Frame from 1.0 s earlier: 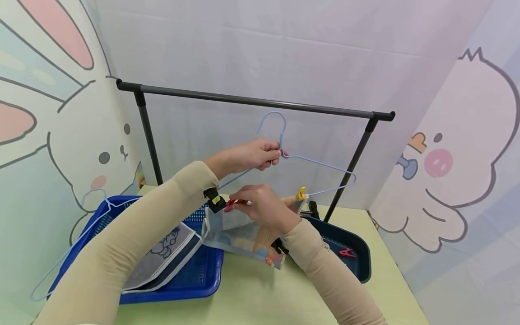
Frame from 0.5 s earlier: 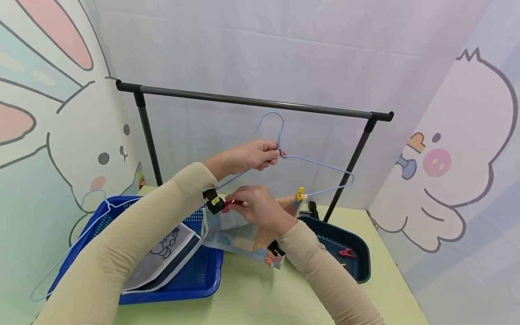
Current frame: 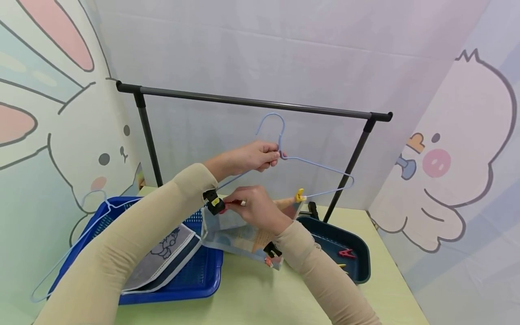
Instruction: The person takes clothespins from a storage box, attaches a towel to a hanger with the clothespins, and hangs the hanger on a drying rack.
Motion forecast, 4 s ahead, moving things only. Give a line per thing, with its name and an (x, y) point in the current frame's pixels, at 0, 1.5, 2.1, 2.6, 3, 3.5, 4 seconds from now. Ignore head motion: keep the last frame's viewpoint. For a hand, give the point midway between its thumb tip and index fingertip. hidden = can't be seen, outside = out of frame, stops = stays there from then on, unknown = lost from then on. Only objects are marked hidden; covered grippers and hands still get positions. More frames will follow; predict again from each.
pastel spotted towel: (242, 235) (239, 237) (238, 232) (241, 227) (242, 227) (242, 224) (244, 220)
red clothespin: (225, 209) (222, 212) (219, 203) (215, 197) (214, 196) (214, 191) (218, 184)
yellow clothespin: (300, 195) (295, 197) (290, 194) (288, 195) (286, 196) (286, 195) (289, 192)
left hand: (283, 156) (279, 161) (276, 161) (275, 162) (275, 161) (274, 161) (263, 160)
right hand: (222, 207) (220, 217) (235, 218) (266, 203) (306, 178) (324, 186) (330, 185)

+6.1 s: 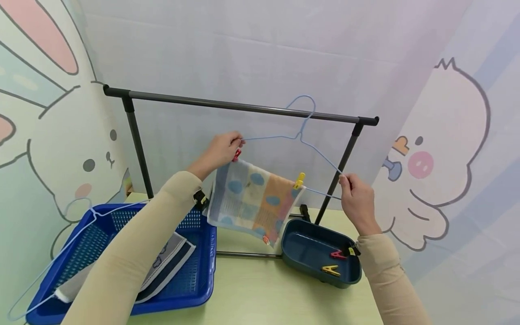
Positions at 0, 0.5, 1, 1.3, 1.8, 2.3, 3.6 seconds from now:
light blue wire hanger: (298, 140) (299, 141) (297, 149) (299, 150) (305, 151) stops
pastel spotted towel: (253, 201) (258, 201) (267, 205) (269, 207) (276, 205) (279, 203) (279, 199)
red clothespin: (236, 155) (242, 155) (245, 166) (249, 167) hidden hidden (266, 161)
yellow clothespin: (300, 181) (301, 180) (303, 186) (306, 187) (312, 186) stops
left hand: (242, 141) (246, 143) (250, 154) (254, 154) (263, 152) (268, 150) (207, 179)
right hand: (344, 180) (345, 179) (347, 184) (349, 185) (353, 187) (355, 189) (362, 212)

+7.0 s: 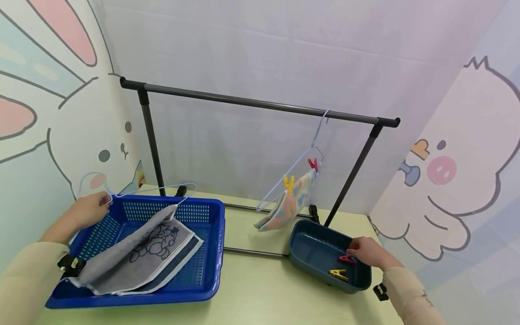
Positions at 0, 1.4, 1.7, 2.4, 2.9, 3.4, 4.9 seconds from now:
light blue wire hanger: hidden (133, 177) (140, 170) (154, 156) (163, 150) (172, 150) (181, 155)
gray cartoon dragon towel: hidden (147, 247) (151, 244) (162, 231) (169, 224) (174, 223) (176, 228)
yellow clothespin: (339, 274) (339, 274) (339, 274) (334, 272) (335, 265) (325, 249) (277, 243)
right hand: (351, 256) (340, 269) (339, 275) (341, 276) (342, 271) (331, 259) (279, 246)

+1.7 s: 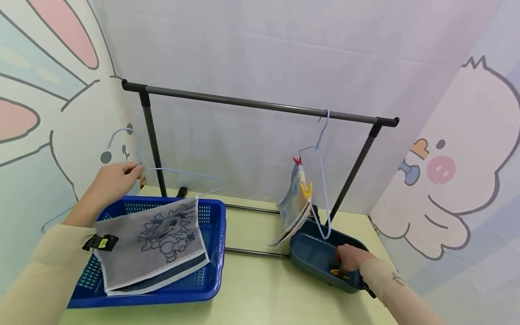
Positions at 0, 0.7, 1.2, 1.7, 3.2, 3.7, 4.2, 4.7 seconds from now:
light blue wire hanger: (141, 171) (156, 156) (165, 151) (174, 150) (182, 156) (181, 161) (183, 166) (181, 167)
gray cartoon dragon towel: (153, 244) (164, 231) (171, 224) (176, 223) (177, 228) (178, 229) (177, 232) (177, 234)
yellow clothespin: (337, 273) (335, 272) (336, 265) (325, 249) (278, 243) (261, 229) (246, 219) (239, 214)
left hand: (134, 175) (148, 159) (159, 153) (169, 153) (178, 157) (180, 161) (183, 166) (181, 167)
right hand: (340, 274) (342, 276) (343, 271) (332, 259) (280, 246) (263, 231) (248, 224) (242, 218)

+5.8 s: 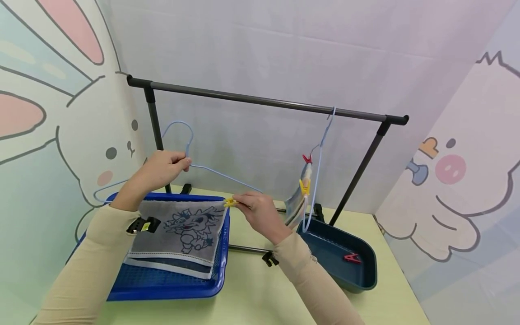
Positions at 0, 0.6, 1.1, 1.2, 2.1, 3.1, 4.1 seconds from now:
right hand: (231, 204) (226, 204) (223, 202) (223, 202) (223, 204) (233, 207) (268, 253)

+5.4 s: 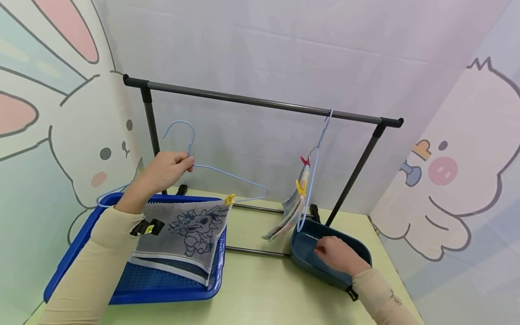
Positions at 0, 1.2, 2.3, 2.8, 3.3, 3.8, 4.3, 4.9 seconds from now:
light blue wire hanger: (189, 166) (195, 166) (193, 167) (191, 166) (191, 164) (190, 159) (194, 151) (203, 143)
gray cartoon dragon towel: (182, 236) (183, 235) (181, 236) (181, 236) (181, 235) (181, 231) (184, 226) (191, 221)
yellow clothespin: (230, 200) (233, 200) (231, 200) (230, 200) (230, 198) (231, 194) (236, 192) (244, 186)
left hand: (189, 166) (194, 167) (192, 167) (191, 166) (190, 163) (191, 158) (195, 150) (203, 141)
right hand: (317, 257) (342, 260) unknown

